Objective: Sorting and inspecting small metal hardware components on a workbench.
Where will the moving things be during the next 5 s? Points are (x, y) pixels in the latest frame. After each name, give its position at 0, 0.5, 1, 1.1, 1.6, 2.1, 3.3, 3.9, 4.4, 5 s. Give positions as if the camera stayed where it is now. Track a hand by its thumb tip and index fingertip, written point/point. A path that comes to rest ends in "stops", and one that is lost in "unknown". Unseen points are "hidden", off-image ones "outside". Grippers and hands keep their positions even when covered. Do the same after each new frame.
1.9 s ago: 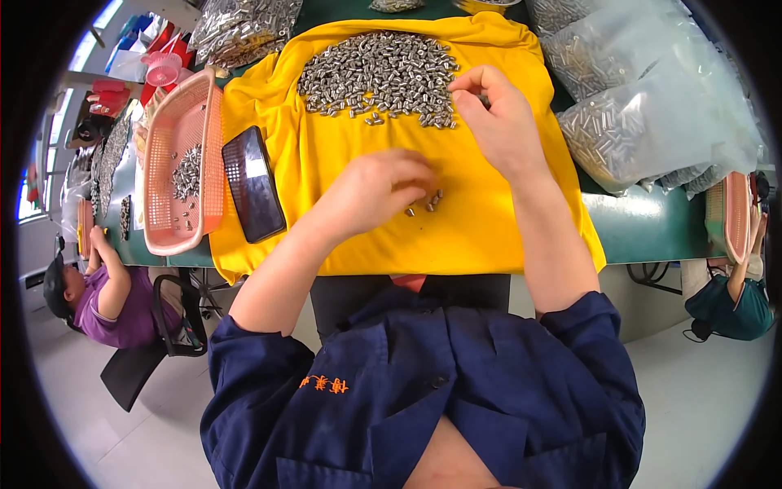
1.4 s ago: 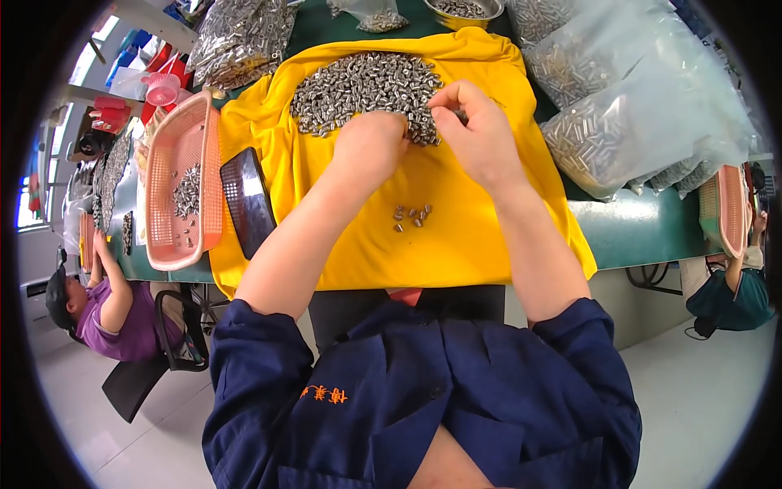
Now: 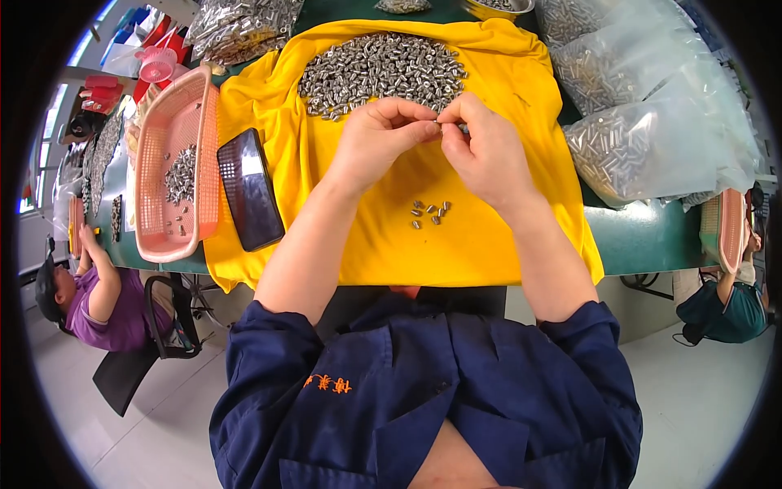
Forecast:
small silver metal cap: (437, 122) (437, 124) (430, 118) (433, 121) (436, 120) (406, 110) hidden (424, 128) (429, 126) hidden
left hand: (429, 127)/(430, 117) (427, 125)/(429, 114) (419, 123)/(423, 111) (421, 125)/(425, 113) (427, 126)/(428, 115) (399, 113)/(401, 105) (423, 133)/(429, 121) (420, 136)/(419, 121) (422, 134)/(421, 122) outside

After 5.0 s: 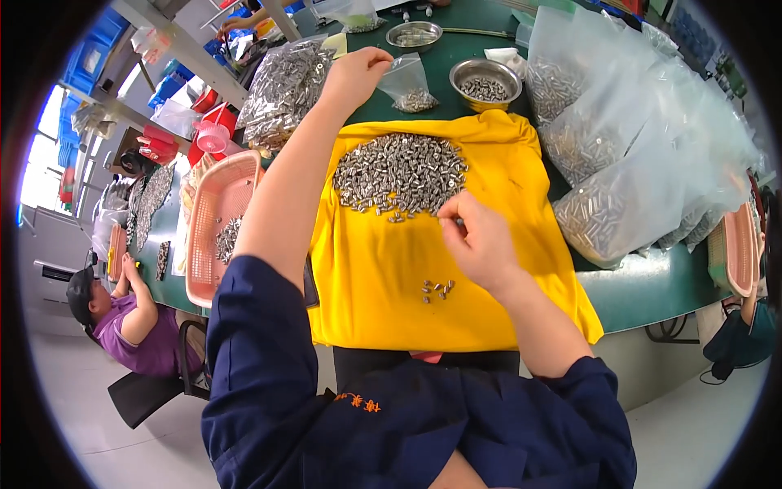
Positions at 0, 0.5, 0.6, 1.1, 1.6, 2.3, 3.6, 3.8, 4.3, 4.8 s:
small silver metal cap: hidden hidden hidden hidden (422, 212) (436, 219) (432, 213) (434, 216) (435, 212) (440, 220)
small dark metal gauge pin: (457, 221) (459, 219) (476, 202) (480, 199) (465, 205) (470, 212) (474, 211) (471, 212) (462, 218) (459, 222)
left hand: (387, 64)/(386, 59) (388, 58)/(391, 50) (386, 73)/(386, 63) (380, 213)/(376, 209) (420, 218)/(416, 211) (433, 224)/(435, 213) (420, 211)/(423, 204) (428, 219)/(430, 212) (423, 212)/(432, 204) (433, 219)/(438, 210)
right hand: (446, 224)/(447, 218) (445, 219)/(446, 215) (460, 204)/(461, 199) (465, 195)/(466, 192) (450, 206)/(450, 202) (457, 212)/(455, 208) (463, 210)/(466, 204) (458, 213)/(459, 207) (450, 219)/(450, 212) (449, 223)/(451, 218)

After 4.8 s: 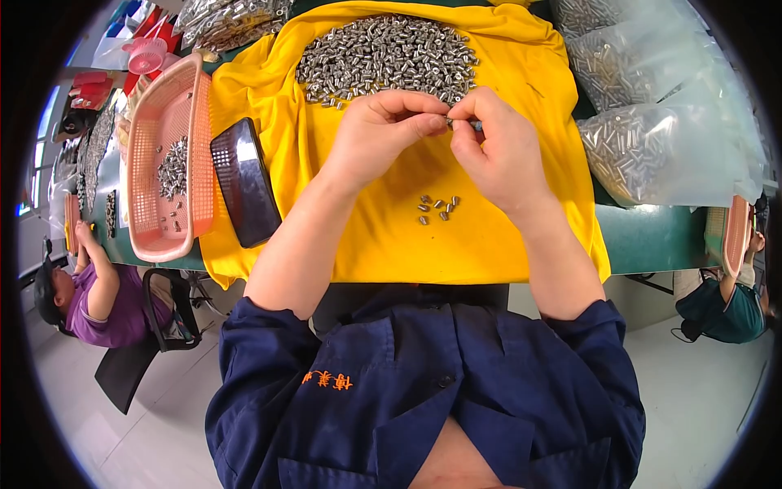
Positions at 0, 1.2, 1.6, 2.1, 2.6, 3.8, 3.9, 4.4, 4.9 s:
small silver metal cap: (446, 120) (448, 183) stops
small silver metal cap: hidden (382, 112) (433, 107) (440, 114) (439, 119) (439, 115) (441, 116) (451, 160) (460, 202)
small dark metal gauge pin: (472, 125) (493, 101) (486, 110) (477, 119) (463, 124) (471, 121) (470, 121) (509, 94) (515, 92)
left hand: (434, 118)/(440, 106) (374, 115)/(369, 110) (425, 113)/(428, 98) (431, 120)/(433, 107) (431, 125)/(434, 116) (425, 115)/(431, 103) (427, 116)/(433, 106) (429, 164)/(436, 157) (438, 126)/(438, 113)
right hand: (458, 124)/(461, 117) (472, 98)/(471, 92) (466, 107)/(464, 102) (460, 117)/(459, 113) (453, 125)/(456, 121) (458, 119)/(459, 117) (457, 120)/(460, 117) (492, 88)/(490, 82) (495, 83)/(493, 77)

